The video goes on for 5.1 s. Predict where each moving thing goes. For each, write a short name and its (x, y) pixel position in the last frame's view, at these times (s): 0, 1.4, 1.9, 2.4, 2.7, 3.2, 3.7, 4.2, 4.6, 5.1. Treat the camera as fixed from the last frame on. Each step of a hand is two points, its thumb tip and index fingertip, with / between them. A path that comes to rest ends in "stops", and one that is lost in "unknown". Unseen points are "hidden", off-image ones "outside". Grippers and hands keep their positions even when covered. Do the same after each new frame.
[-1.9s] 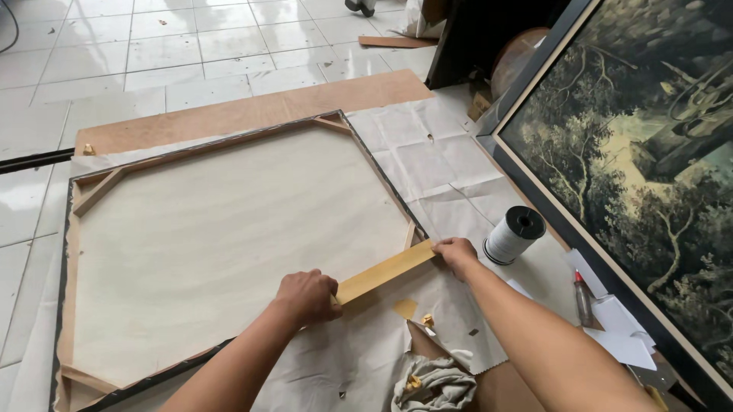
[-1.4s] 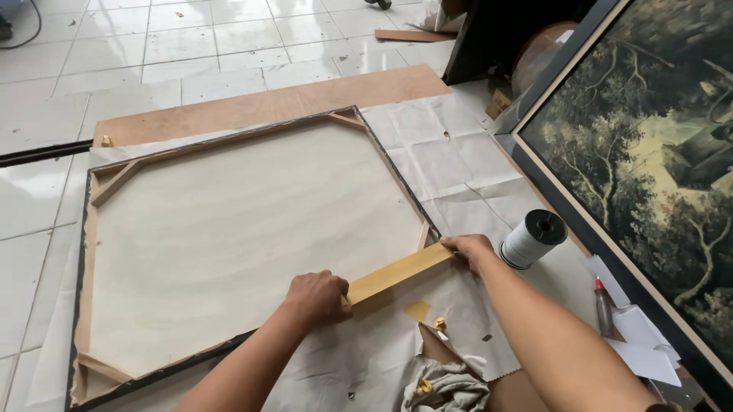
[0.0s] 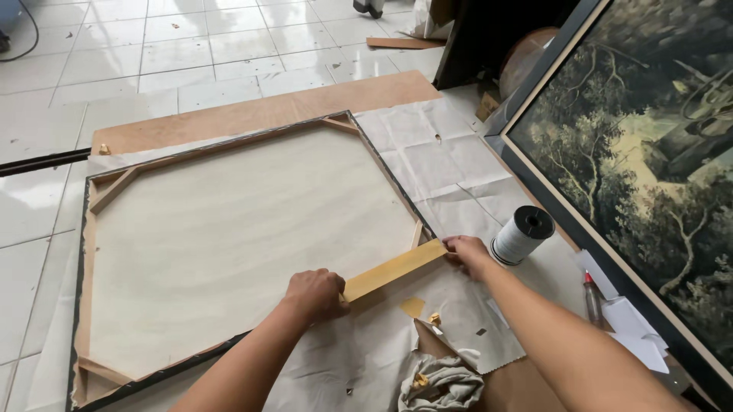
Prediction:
roll of tan tape: (341, 301) (340, 303) (341, 302) (362, 287) (355, 276) (358, 288) (359, 284) (358, 287) (329, 279) (320, 276)
left hand: (349, 308)/(339, 296) (343, 308)/(334, 297) (342, 306)/(335, 296) (367, 293)/(357, 281) (362, 283)/(358, 265) (356, 292)/(352, 279) (362, 291)/(353, 279) (361, 295)/(351, 283) (350, 268)/(359, 250) (346, 267)/(356, 247)
right hand: (445, 247)/(440, 240) (376, 302)/(373, 267) (413, 278)/(425, 249) (416, 252)/(422, 228) (422, 261)/(421, 236) (426, 264)/(421, 237) (377, 295)/(364, 267) (428, 254)/(426, 230) (431, 256)/(427, 229) (437, 252)/(429, 225)

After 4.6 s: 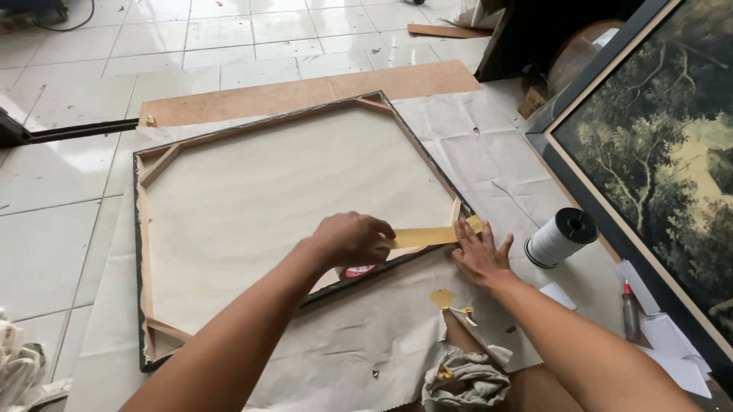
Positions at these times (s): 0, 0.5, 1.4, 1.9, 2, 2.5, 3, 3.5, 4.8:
roll of tan tape: (360, 264) (350, 260) (350, 263) (351, 275) (347, 281) (361, 276) (371, 275) (355, 267) (363, 277)
left hand: (382, 256)/(391, 239) (377, 254)/(387, 235) (376, 251)/(382, 234) (375, 264)/(381, 248) (371, 269)/(377, 252) (367, 277)/(371, 264) (372, 277)/(369, 266) (380, 256)/(382, 242) (364, 282)/(365, 268)
right hand: (459, 252)/(456, 224) (466, 248)/(459, 220) (414, 271)/(401, 248) (423, 265)/(408, 252) (432, 274)/(418, 258) (427, 276)/(421, 266) (433, 279)/(430, 274) (482, 241)/(469, 220) (492, 240)/(473, 220)

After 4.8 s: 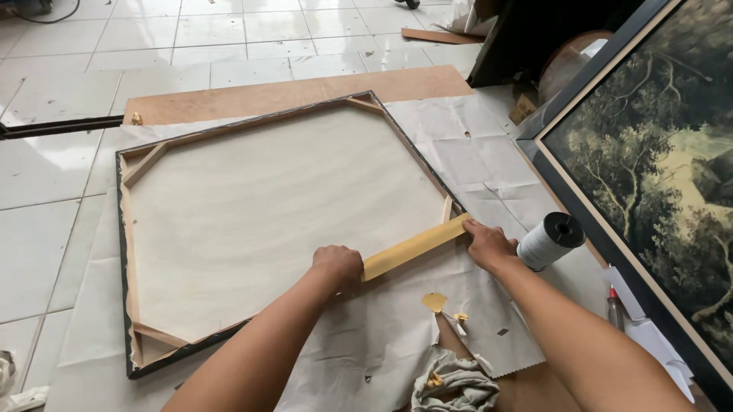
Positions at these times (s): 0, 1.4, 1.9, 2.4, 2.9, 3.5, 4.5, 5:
roll of tan tape: (353, 282) (361, 282) (363, 305) (368, 343) stops
crumpled grey-white rag: (454, 385) (442, 376) (424, 283) (446, 268) (400, 301) (408, 292) (399, 291) (403, 310)
crumpled yellow tape scrap: (434, 379) hidden hidden hidden hidden (430, 265) (480, 300) (480, 300)
left hand: (353, 286)/(355, 272) (370, 283)/(357, 268) (388, 288)/(382, 245) (419, 275)/(408, 276) (413, 254)/(409, 294) (412, 268)/(402, 294) (405, 257)/(398, 285) (397, 243)/(394, 270)
right hand: (483, 244)/(464, 224) (432, 339)/(432, 346) (433, 272)/(421, 275) (455, 249)/(452, 255) (497, 293)/(501, 292) (456, 243)/(460, 249) (429, 253)/(431, 254) (462, 270)/(460, 269)

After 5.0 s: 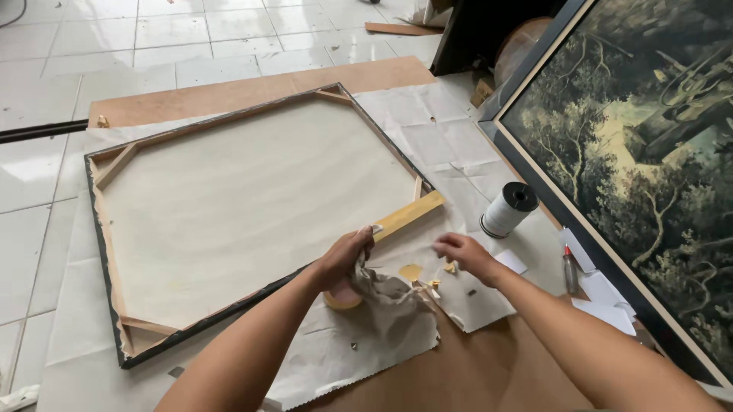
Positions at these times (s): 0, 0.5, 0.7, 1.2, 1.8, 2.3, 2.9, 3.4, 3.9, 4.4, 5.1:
roll of tan tape: (342, 298) (342, 298) (342, 298) (342, 298) (342, 298) (312, 292) (287, 287) (287, 291) (264, 290) (239, 308) (271, 296)
crumpled grey-white rag: (381, 286) (388, 271) (399, 270) (385, 255) (413, 235) (415, 258) (389, 244) (384, 253) hidden hidden hidden
twisted yellow tape scrap: hidden hidden (419, 239) (439, 260) (460, 282) stops
left hand: (371, 224)/(370, 250) (409, 283)/(386, 263) (401, 289)/(390, 285) (394, 239)/(389, 247) (391, 214)/(370, 221) (357, 274)/(343, 265) (298, 279)/(302, 269) (294, 284)/(286, 280) (314, 254)/(311, 256) (289, 275)/(287, 272) (293, 280)/(287, 275)
right hand: (433, 245)/(432, 246) (407, 265)/(404, 257) (424, 238)/(418, 233) (457, 252)/(457, 254) (426, 219)/(419, 213) (408, 210)/(409, 231) (384, 251)/(387, 243) (378, 255)/(381, 250) (348, 297)/(329, 265) (350, 297)/(331, 266) (353, 300)/(331, 277)

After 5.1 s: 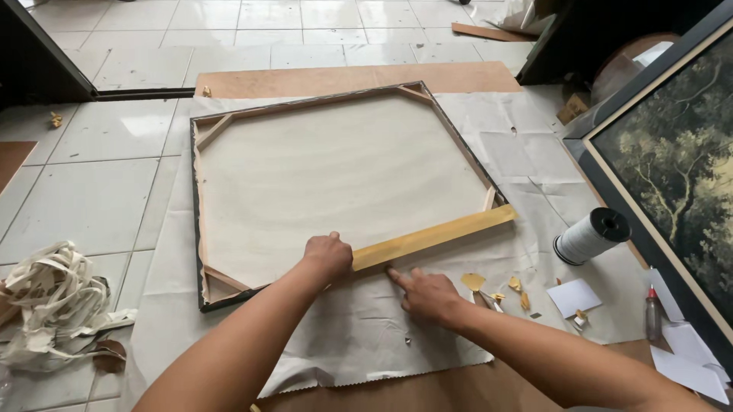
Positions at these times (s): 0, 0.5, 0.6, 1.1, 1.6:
roll of tan tape: (339, 275) (326, 285) stops

